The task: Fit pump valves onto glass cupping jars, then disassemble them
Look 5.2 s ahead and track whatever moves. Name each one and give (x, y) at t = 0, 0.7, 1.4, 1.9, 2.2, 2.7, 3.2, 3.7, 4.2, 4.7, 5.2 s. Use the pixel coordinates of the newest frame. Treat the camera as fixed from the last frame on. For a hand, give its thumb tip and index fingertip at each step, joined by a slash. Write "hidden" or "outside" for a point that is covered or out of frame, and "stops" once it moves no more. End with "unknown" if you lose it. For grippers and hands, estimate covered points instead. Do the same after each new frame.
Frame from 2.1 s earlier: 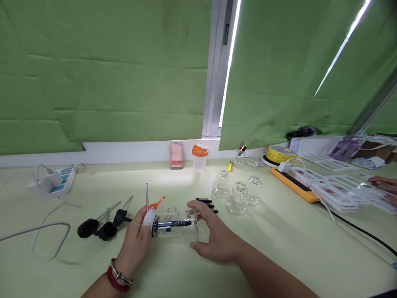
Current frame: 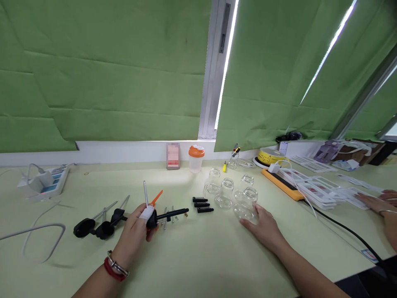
black pump head with metal spout: (151, 219) (161, 223) (170, 228) (167, 231) (167, 230) (167, 229) (166, 230) (165, 229) (167, 234) stops
orange pump lever: (157, 198) (166, 223) (176, 250) (176, 252) (176, 250) (176, 250) (176, 250) (175, 249) (174, 262) stops
black pump tube: (177, 213) (189, 224) (186, 223) (181, 225) (181, 224) (181, 224) (182, 224) (182, 222) (204, 212) (204, 213) (211, 213)
right hand: (243, 219)/(252, 205) (198, 227)/(186, 218) (188, 223)/(187, 225) (184, 226)/(180, 219) (185, 226)/(181, 222) (184, 225)/(182, 222) (185, 224)/(183, 223) (185, 223)/(182, 221) (201, 215)/(202, 217) (205, 208)/(208, 212) (212, 207)/(216, 213)

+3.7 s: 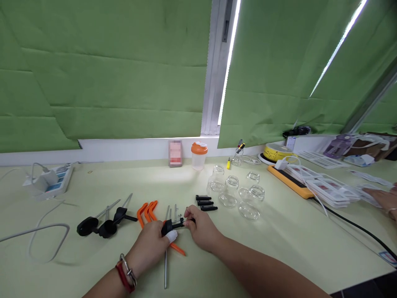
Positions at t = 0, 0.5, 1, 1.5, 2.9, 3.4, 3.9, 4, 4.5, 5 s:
black pump head with metal spout: (167, 228) (169, 233) (171, 234) (172, 233) (171, 233) (172, 233) (178, 230) (181, 238) (187, 271) (179, 268)
orange pump lever: (177, 248) (177, 262) (181, 260) (181, 260) (180, 260) (182, 259) (173, 258) (169, 265) (175, 268) (166, 264)
black pump tube: (185, 221) (207, 210) (207, 212) (215, 211) (206, 213) (208, 213) stops
small metal spring: hidden hidden hidden (207, 216) hidden (202, 191) (202, 191) (202, 191) (202, 191) hidden
thin metal rod: hidden (181, 228) (183, 226) (183, 225) (183, 225) (184, 225) (187, 239) (189, 245) (192, 245) (175, 213)
left hand: (175, 231)/(167, 238) (176, 237)/(167, 244) (177, 239)/(171, 243) (177, 239)/(171, 244) (177, 240)/(172, 243) (179, 239)/(172, 243) (179, 240)/(180, 241) (179, 249)/(180, 249) (181, 283)/(184, 283) (170, 285)/(167, 277)
right hand: (187, 222)/(185, 219) (204, 214)/(205, 216) (208, 206)/(212, 211) (216, 205)/(219, 211) (207, 218)/(202, 206) (197, 216)/(193, 215) (194, 237)/(189, 239) (192, 249)/(192, 243) (188, 227)/(193, 232) (177, 232)/(174, 233)

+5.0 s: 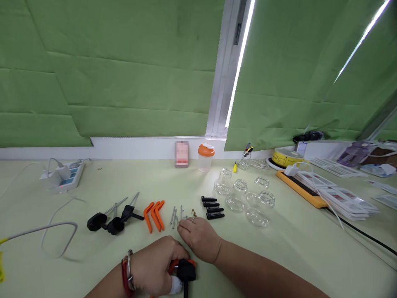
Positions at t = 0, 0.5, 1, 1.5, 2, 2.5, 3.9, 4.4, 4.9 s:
black pump head with metal spout: (186, 271) (184, 228) (201, 207) (194, 216) (120, 191) (121, 202) stops
orange pump lever: (174, 266) (171, 252) (164, 204) (165, 209) stops
left hand: (176, 287)/(173, 279) (188, 239)/(188, 240) (165, 203)/(165, 211) (184, 221)/(186, 198) (125, 193)/(119, 182) (123, 205)/(120, 203) outside/(222, 249) (205, 286)/(222, 246) (206, 280)/(218, 240)
right hand: (183, 233)/(179, 234) (183, 237)/(181, 223) (199, 212)/(199, 207) (189, 224)/(191, 217) (188, 228)/(186, 219) (187, 233)/(186, 229) unknown

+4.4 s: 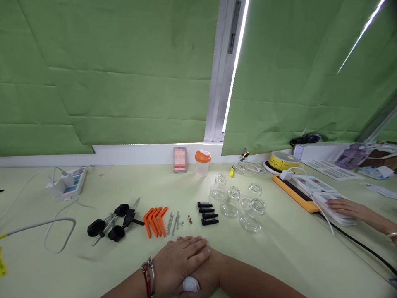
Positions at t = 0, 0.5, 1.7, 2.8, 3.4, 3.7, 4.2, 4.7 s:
left hand: (196, 289)/(213, 253) (198, 284)/(210, 247) (173, 239)/(176, 209) (182, 224)/(185, 202) (181, 223)/(187, 203) (179, 221)/(187, 209) (179, 219)/(187, 207) (178, 219)/(185, 207)

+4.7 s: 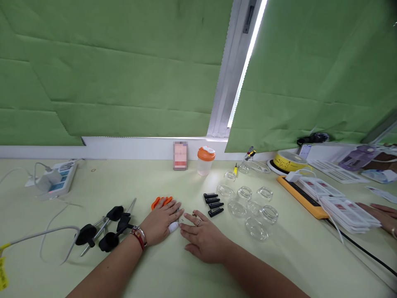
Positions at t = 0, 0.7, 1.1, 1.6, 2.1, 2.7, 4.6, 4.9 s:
black pump head with metal spout: (115, 214) (115, 214) (115, 214) (115, 214) (119, 212) (141, 197) (139, 190) (143, 181)
orange pump lever: (169, 200) (166, 215) (173, 213) (177, 214) (182, 203) stops
bunch of orange pump levers: (158, 202) (158, 201) (165, 202) (168, 202) (174, 204) stops
bunch of black pump heads: (107, 234) (107, 234) (107, 234) (107, 234) (120, 229) (126, 211) (138, 211) (138, 211)
left hand: (178, 224)/(186, 211) (168, 226)/(175, 205) (172, 224)/(181, 209) (176, 223)/(183, 205) (131, 234)/(133, 204) (150, 208)/(151, 193) (137, 196)/(143, 185) (148, 186)/(146, 173)
right hand: (186, 248)/(179, 233) (188, 237)/(181, 219) (188, 236)/(182, 217) (188, 236)/(182, 215) (191, 231)/(187, 209) (195, 232)/(189, 212) (192, 247)/(187, 243) (193, 243)/(190, 242)

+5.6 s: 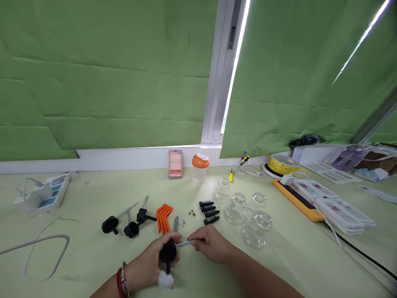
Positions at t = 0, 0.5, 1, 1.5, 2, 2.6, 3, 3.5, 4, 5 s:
black pump head with metal spout: (168, 252) (168, 249) (168, 248) (169, 248) (163, 244) stops
small brass nozzle tip: (194, 214) (194, 214) (194, 213) (194, 213) (199, 231) (196, 228) (197, 230) stops
left hand: (175, 285)/(181, 235) (171, 257)/(183, 249) (171, 256)/(184, 244) (161, 260)/(181, 243) (155, 254)/(171, 243) (152, 264)/(169, 246) (170, 248)/(174, 237) (171, 249)/(178, 235) stops
right hand: (193, 242)/(187, 248) (192, 247)/(187, 248) (195, 215)/(196, 215) (196, 213)/(196, 217) (202, 229)/(203, 226) (197, 231)/(199, 227) (197, 230)/(198, 228) (196, 232)/(197, 230) (196, 232)/(198, 232) (196, 230)/(198, 233)

